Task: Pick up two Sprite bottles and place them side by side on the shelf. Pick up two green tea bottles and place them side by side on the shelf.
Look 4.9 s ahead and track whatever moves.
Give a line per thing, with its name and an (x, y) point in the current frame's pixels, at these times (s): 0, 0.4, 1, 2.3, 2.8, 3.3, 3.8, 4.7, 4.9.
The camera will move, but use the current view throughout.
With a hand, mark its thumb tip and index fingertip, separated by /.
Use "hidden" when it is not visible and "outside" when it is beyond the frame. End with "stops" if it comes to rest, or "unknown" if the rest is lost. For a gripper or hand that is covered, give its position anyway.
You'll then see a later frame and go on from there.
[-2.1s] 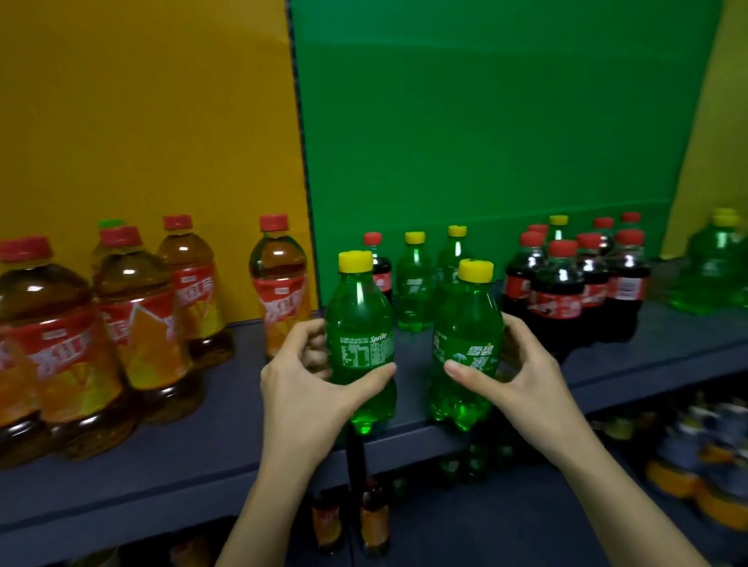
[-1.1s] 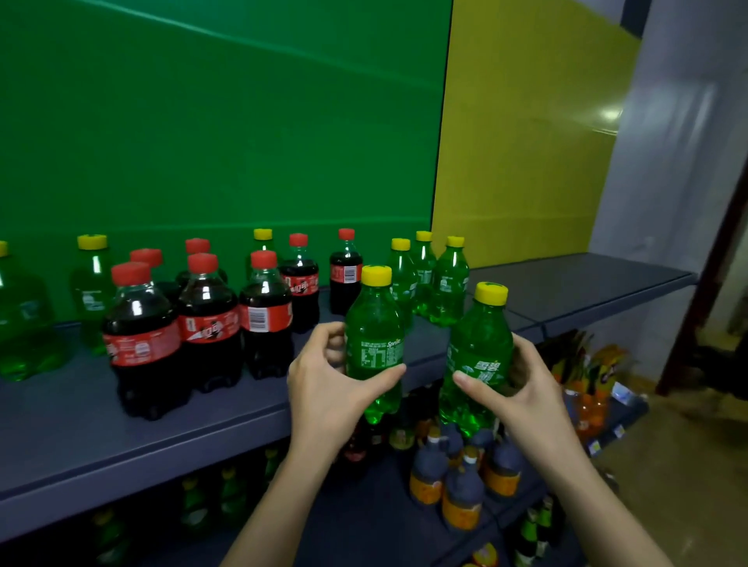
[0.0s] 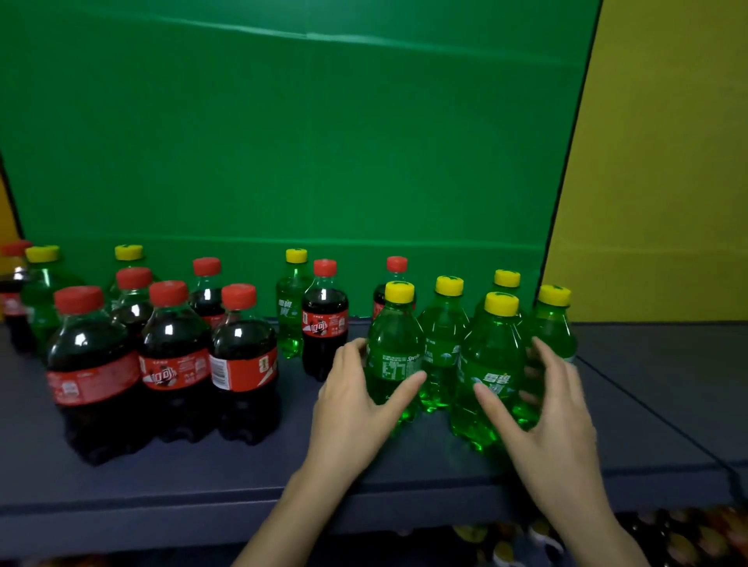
cola bottle with red cap: (325, 319) (325, 319) (331, 317) (182, 182) outside outside outside outside outside
cola bottle with red cap: (390, 298) (390, 298) (393, 294) (336, 188) (23, 253) outside outside outside outside
green Sprite bottle with yellow cap: (47, 298) (47, 298) (47, 298) (47, 298) (47, 298) (47, 298) (47, 298) (47, 298) (65, 305)
green Sprite bottle with yellow cap: (129, 275) (129, 275) (129, 275) (129, 275) (129, 275) (129, 275) (129, 275) (129, 275) (142, 301)
left hand: (427, 374)/(377, 336) (350, 306)/(318, 275) (356, 325)/(321, 291) (237, 187)/(190, 154) outside outside outside (41, 310)/(29, 277) (66, 320)/(61, 294)
right hand: (471, 384)/(524, 331) (466, 230)/(454, 215) (399, 304)/(389, 280) (314, 168)/(320, 142) outside/(34, 196) outside outside (98, 311)/(168, 287) (105, 317)/(168, 293)

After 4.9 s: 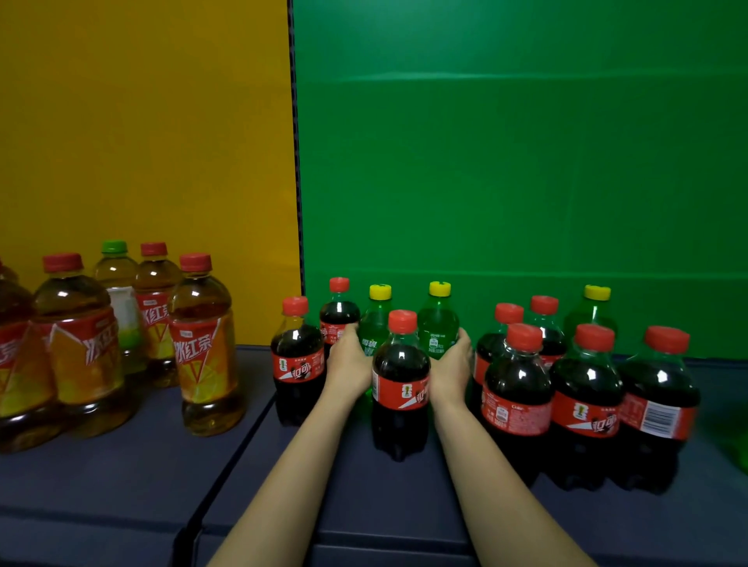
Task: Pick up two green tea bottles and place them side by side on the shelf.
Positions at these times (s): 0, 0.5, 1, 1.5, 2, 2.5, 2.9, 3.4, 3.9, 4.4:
green Sprite bottle with yellow cap: (376, 337) (373, 309) (367, 234) (587, 241) outside outside outside outside outside hidden
green Sprite bottle with yellow cap: (438, 334) (433, 302) (453, 236) (718, 269) outside outside outside outside outside hidden
left hand: (383, 351)/(365, 326) (401, 323)/(374, 301) (410, 254)/(362, 228) (675, 275)/(560, 227) outside outside/(738, 400) outside/(695, 382) outside/(693, 382) outside unknown
right hand: (416, 350)/(456, 328) (402, 310)/(448, 290) (418, 251)/(480, 214) (682, 299)/(732, 260) outside outside outside outside outside outside

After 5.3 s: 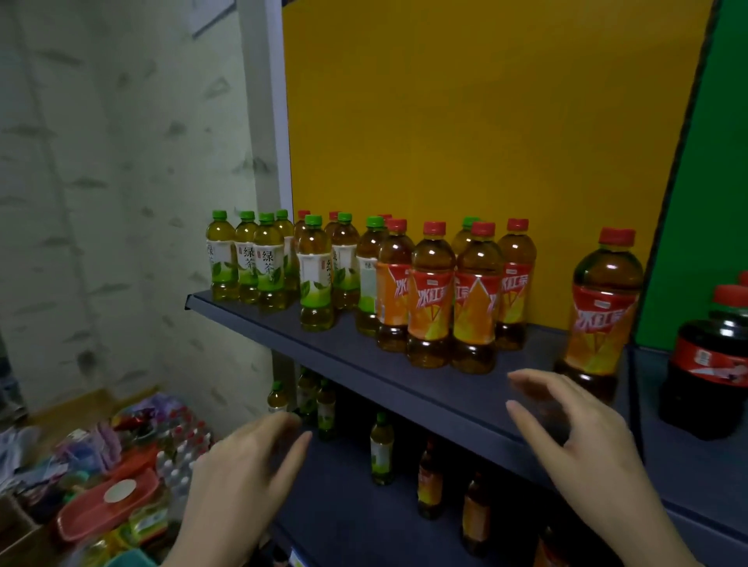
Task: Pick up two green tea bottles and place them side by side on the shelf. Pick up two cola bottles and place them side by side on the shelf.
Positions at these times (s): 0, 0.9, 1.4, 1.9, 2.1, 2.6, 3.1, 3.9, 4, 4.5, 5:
green tea bottle with green cap: (370, 276) (370, 276) (367, 270) (364, 257) (359, 229) (292, 164) (178, 215) (217, 260) (223, 261) (253, 262) (257, 266)
green tea bottle with green cap: (465, 248) (465, 248) (465, 260) (456, 244) (450, 207) (379, 115) (278, 165) (271, 265) (273, 267) (276, 263) (280, 264)
left hand: (312, 434)/(307, 441) (374, 240)/(375, 230) (377, 264)/(378, 239) (380, 253)/(367, 223) (375, 224)/(357, 192) (310, 165)/(285, 133) (185, 211)/(168, 178) (213, 254)/(211, 232) (219, 254)/(218, 233) (245, 253)/(245, 233) (225, 222)/(232, 208)
right hand: (503, 404)/(499, 379) (463, 211)/(476, 199) (466, 250)/(475, 230) (446, 235)/(465, 227) (438, 199)/(453, 175) (354, 91)/(400, 60) (262, 149)/(276, 129) (240, 245)/(281, 219) (243, 246)/(281, 221) (242, 238)/(285, 220) (262, 203)/(277, 188)

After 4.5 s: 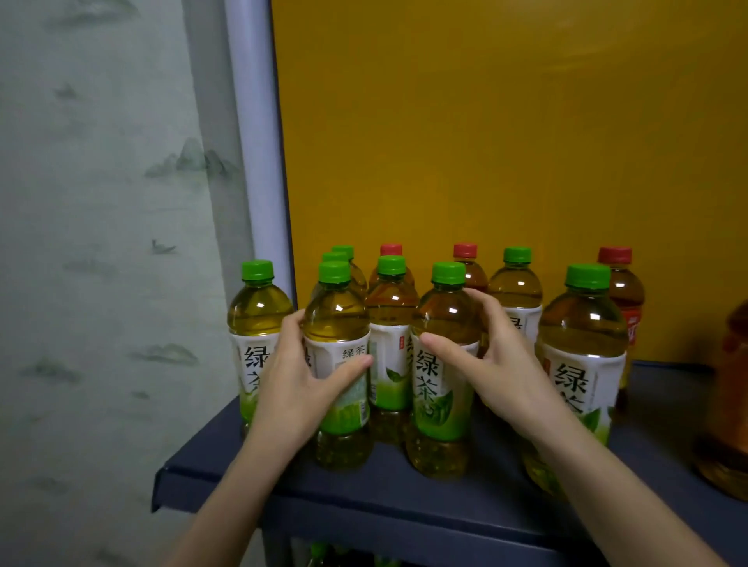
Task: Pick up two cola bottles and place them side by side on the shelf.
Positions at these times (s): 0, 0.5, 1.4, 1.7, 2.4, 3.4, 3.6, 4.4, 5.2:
iced black tea bottle with red cap: (392, 267) (392, 267) (389, 278) (392, 279) (407, 252) (526, 54) (726, 10) outside (721, 386)
iced black tea bottle with red cap: (467, 276) (467, 276) (458, 280) (458, 276) (462, 241) outside outside outside outside
left hand: (374, 360)/(325, 307) (348, 301)/(335, 261) (385, 275)/(390, 267) (382, 284)/(402, 271) (410, 237)/(416, 207) outside outside outside outside/(693, 282)
right hand: (423, 340)/(452, 274) (461, 248)/(464, 210) (466, 272)/(463, 256) (468, 290)/(453, 272) (451, 223)/(453, 211) outside outside outside outside

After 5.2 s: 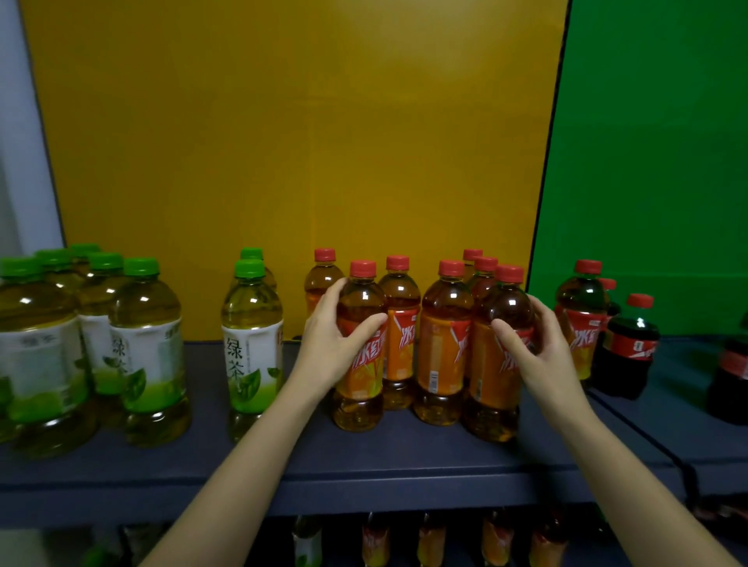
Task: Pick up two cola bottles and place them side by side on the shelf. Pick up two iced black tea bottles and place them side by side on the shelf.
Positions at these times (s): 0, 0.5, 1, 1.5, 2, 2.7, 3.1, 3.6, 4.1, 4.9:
green tea bottle with green cap: (148, 352) (148, 352) (148, 352) (148, 352) (148, 352) (148, 352) (161, 347) (237, 347) (276, 343) (269, 339)
green tea bottle with green cap: (251, 350) (251, 350) (258, 350) (278, 330) (276, 321) (259, 288) stops
green tea bottle with green cap: (255, 275) (255, 275) (255, 275) (237, 314) (222, 317) (213, 293) stops
green tea bottle with green cap: (104, 339) (104, 339) (104, 339) (104, 339) (104, 339) (104, 339) (104, 339) (126, 330) (150, 343) (211, 340)
left hand: (388, 313)/(347, 273) (217, 363)/(227, 356) (249, 360)/(220, 329) (259, 346)/(239, 328) (244, 348)/(209, 325) (150, 406)/(156, 392) (122, 399)/(77, 353) (170, 364)/(89, 342) (169, 381)/(132, 349) (230, 382)/(200, 349)
right hand: (493, 322)/(516, 289) (371, 350)/(377, 310) (224, 397)/(274, 341) (258, 368)/(289, 333) (263, 356)/(290, 326) (206, 386)/(211, 345) (119, 397)/(178, 348) (204, 397)/(261, 337) (257, 385)/(292, 338) (246, 384)/(286, 338)

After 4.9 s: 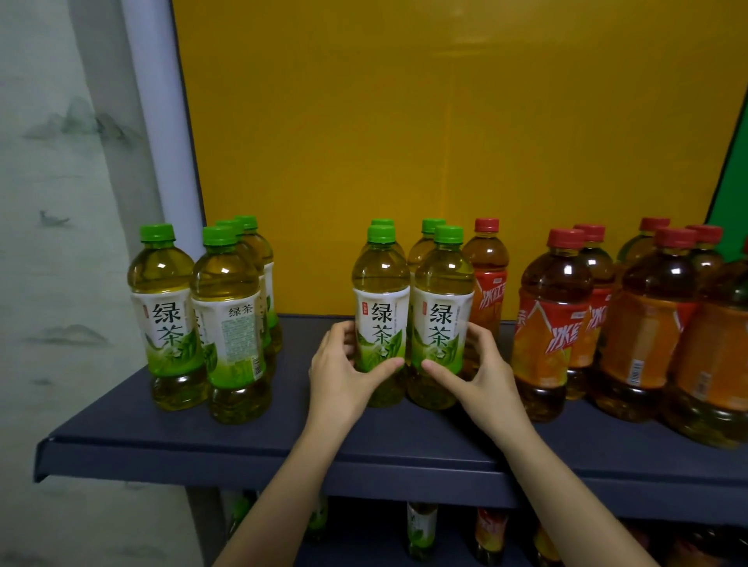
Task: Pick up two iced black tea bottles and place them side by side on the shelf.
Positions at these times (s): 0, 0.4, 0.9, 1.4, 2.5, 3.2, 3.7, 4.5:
green tea bottle with green cap: (230, 325) (230, 325) (230, 325) (242, 325) (325, 307) (335, 296) stops
green tea bottle with green cap: (167, 318) (167, 318) (164, 314) (172, 316) (270, 314) (289, 295) stops
green tea bottle with green cap: (244, 260) (244, 260) (244, 260) (244, 260) (244, 260) (244, 260) (244, 260) (176, 296)
left hand: (404, 360)/(366, 324) (361, 371)/(344, 349) (190, 362)/(148, 336) (202, 353)/(173, 320) (285, 352)/(271, 320) (299, 323)/(273, 305) (291, 333)/(276, 302) (212, 322)/(180, 304)
right hand: (423, 363)/(453, 316) (444, 363)/(470, 313) (235, 376)/(260, 323) (200, 361)/(262, 310) (302, 336)/(330, 304) (326, 323)/(354, 297) (316, 336)/(344, 292) (222, 316)/(261, 285)

